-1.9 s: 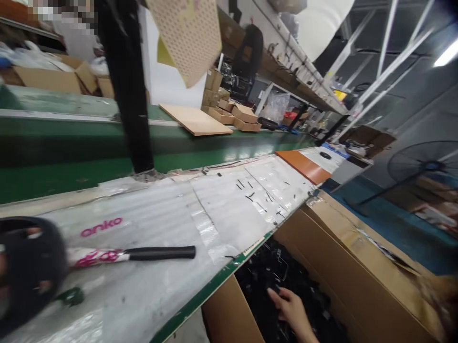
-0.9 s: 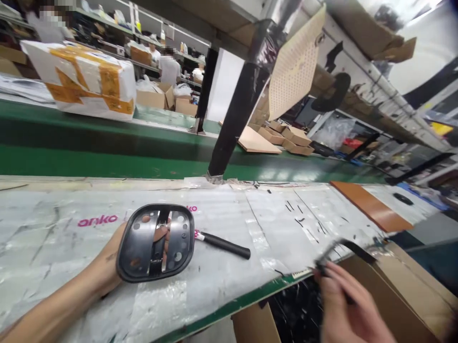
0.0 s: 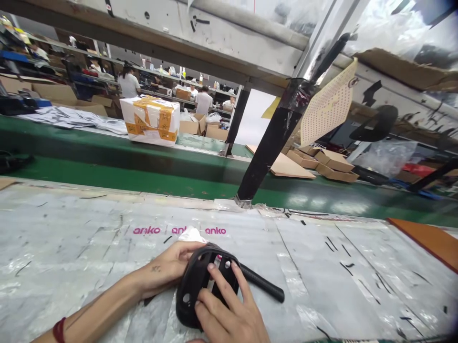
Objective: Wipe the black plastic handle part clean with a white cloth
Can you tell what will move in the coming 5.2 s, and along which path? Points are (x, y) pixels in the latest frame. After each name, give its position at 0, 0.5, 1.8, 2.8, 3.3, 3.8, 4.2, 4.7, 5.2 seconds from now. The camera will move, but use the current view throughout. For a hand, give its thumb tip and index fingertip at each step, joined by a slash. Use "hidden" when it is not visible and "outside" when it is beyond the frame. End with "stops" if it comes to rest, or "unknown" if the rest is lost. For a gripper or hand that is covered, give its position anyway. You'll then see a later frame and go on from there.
black plastic handle shell: (208, 286) (210, 292) (208, 296) (195, 296) (203, 300) (206, 304) (206, 300) (204, 301) (203, 306)
curved black plastic strip: hidden hidden (195, 265) (188, 270) (185, 273) (195, 270) (200, 266) stops
left hand: (210, 266)/(219, 254) (215, 276)/(219, 267) (213, 259)/(214, 259) (208, 259)/(210, 269) (214, 262)/(214, 258) (211, 288)/(217, 274) (212, 272)/(217, 272) (206, 262)/(214, 244) (206, 267)/(211, 260)
right hand: (191, 342)/(190, 308) (236, 272)/(248, 247) (227, 274)/(221, 252) (223, 262)/(217, 254) (221, 267)/(217, 257) (227, 271)/(227, 256) (224, 270)/(226, 253) (224, 269)/(220, 255) (226, 272)/(221, 264)

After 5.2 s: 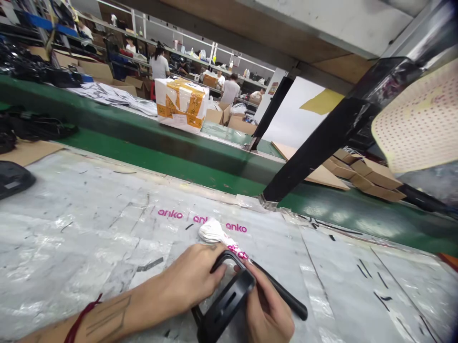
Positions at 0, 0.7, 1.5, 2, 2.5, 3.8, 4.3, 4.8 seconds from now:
black plastic handle shell: (225, 303) (225, 297) (220, 296) (223, 299) (237, 293) (260, 262) (255, 254) (242, 270)
curved black plastic strip: (223, 257) (220, 256) (230, 252) (231, 256) (231, 259) (232, 238) (230, 238) (219, 244)
left hand: (229, 263)/(233, 256) (236, 260)/(239, 255) (221, 256)/(233, 247) (222, 257)/(231, 261) (214, 271)/(231, 256) (224, 251)/(239, 234) (227, 247)/(235, 242) (225, 247)/(233, 229)

